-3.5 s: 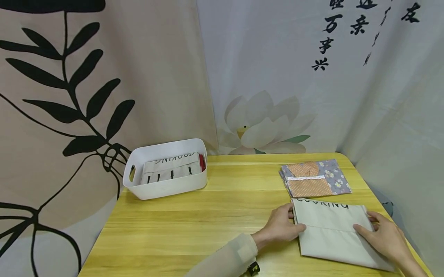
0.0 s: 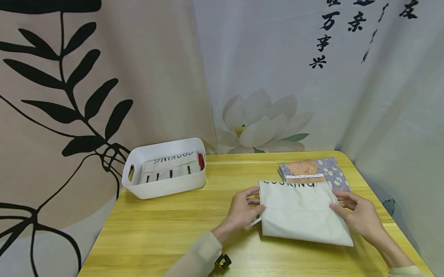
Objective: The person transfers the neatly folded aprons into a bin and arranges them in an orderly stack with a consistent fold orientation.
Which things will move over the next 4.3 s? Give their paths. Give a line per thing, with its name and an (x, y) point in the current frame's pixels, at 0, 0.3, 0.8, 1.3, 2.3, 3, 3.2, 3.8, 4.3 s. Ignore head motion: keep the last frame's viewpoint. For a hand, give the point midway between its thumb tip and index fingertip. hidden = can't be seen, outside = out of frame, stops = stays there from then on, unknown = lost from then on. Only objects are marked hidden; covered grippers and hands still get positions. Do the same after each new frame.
folded white apron with black lettering: (302, 212) (292, 205) (279, 194) (268, 185) (244, 167) (228, 156) (224, 152) (219, 142) (204, 139)
left hand: (259, 197) (252, 190) (239, 182) (228, 174) (204, 159) (188, 149) (183, 145) (177, 137) (162, 135)
right hand: (325, 199) (317, 191) (303, 180) (293, 171) (269, 153) (254, 142) (250, 137) (246, 126) (230, 124)

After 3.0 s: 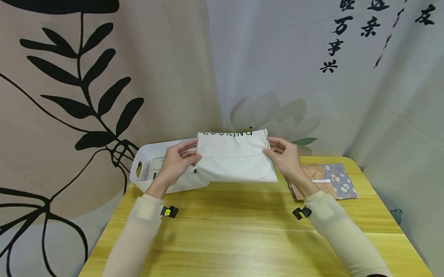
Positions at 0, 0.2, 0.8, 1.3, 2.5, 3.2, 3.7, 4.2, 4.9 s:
folded white apron with black lettering: (234, 157) (231, 152) (226, 142) (211, 139) (174, 146) (172, 156) (171, 157) (174, 165) (174, 165)
left hand: (195, 148) (191, 144) (185, 136) (171, 134) (138, 140) (140, 152) (139, 155) (148, 153) (166, 153)
right hand: (261, 144) (257, 139) (254, 128) (238, 125) (199, 133) (196, 143) (195, 145) (193, 143) (199, 145)

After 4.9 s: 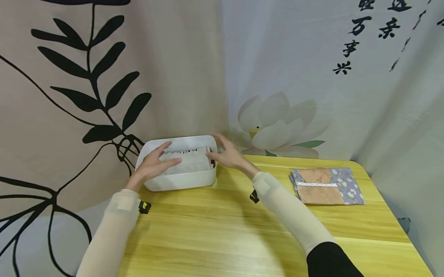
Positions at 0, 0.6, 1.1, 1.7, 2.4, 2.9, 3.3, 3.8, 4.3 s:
left hand: (172, 150) (195, 150) (218, 153) (244, 160) (264, 167) (276, 175) (287, 179) (296, 180) (297, 179)
right hand: (205, 143) (226, 146) (247, 154) (270, 162) (293, 170) (311, 177) (326, 180) (343, 179) (345, 177)

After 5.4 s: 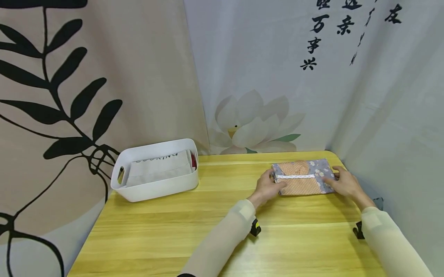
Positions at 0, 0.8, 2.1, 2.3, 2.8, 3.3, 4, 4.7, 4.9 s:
folded purple floral and orange apron: (304, 178) (302, 181) (292, 177) (290, 176) (283, 173) (275, 170) (267, 168) (256, 166) (252, 166)
left hand: (275, 175) (271, 180) (258, 174) (255, 173) (248, 170) (240, 167) (230, 165) (220, 163) (217, 162)
right hand: (323, 171) (324, 176) (315, 172) (313, 171) (307, 168) (302, 165) (294, 163) (283, 161) (280, 160)

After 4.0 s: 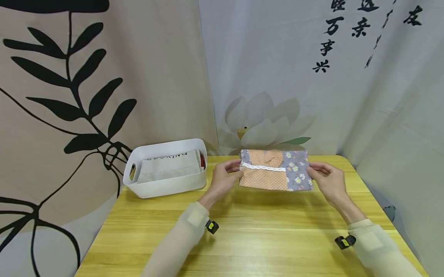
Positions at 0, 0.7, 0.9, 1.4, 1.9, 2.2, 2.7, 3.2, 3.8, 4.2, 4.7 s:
folded purple floral and orange apron: (275, 170) (265, 167) (262, 167) (253, 164) (245, 162) (240, 161) (234, 160) (226, 158) (216, 158) (211, 157) (204, 157)
left hand: (239, 166) (229, 163) (225, 163) (217, 162) (208, 160) (203, 159) (197, 159) (190, 159) (180, 159) (175, 159) (167, 160)
right hand: (303, 166) (292, 164) (289, 163) (280, 160) (272, 158) (267, 157) (260, 154) (253, 152) (242, 150) (237, 149) (230, 149)

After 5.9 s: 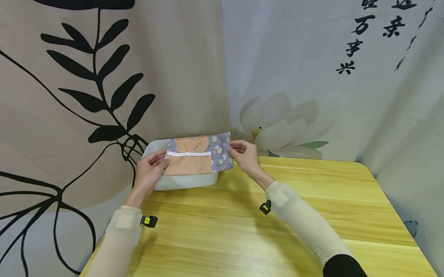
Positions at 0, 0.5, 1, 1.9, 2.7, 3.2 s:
folded purple floral and orange apron: (198, 155) (192, 154) (185, 153) (182, 154) (185, 160) (185, 160)
left hand: (164, 155) (158, 153) (152, 152) (150, 152) (162, 151) (171, 151)
right hand: (224, 147) (216, 145) (209, 146) (205, 146) (208, 147) (213, 151)

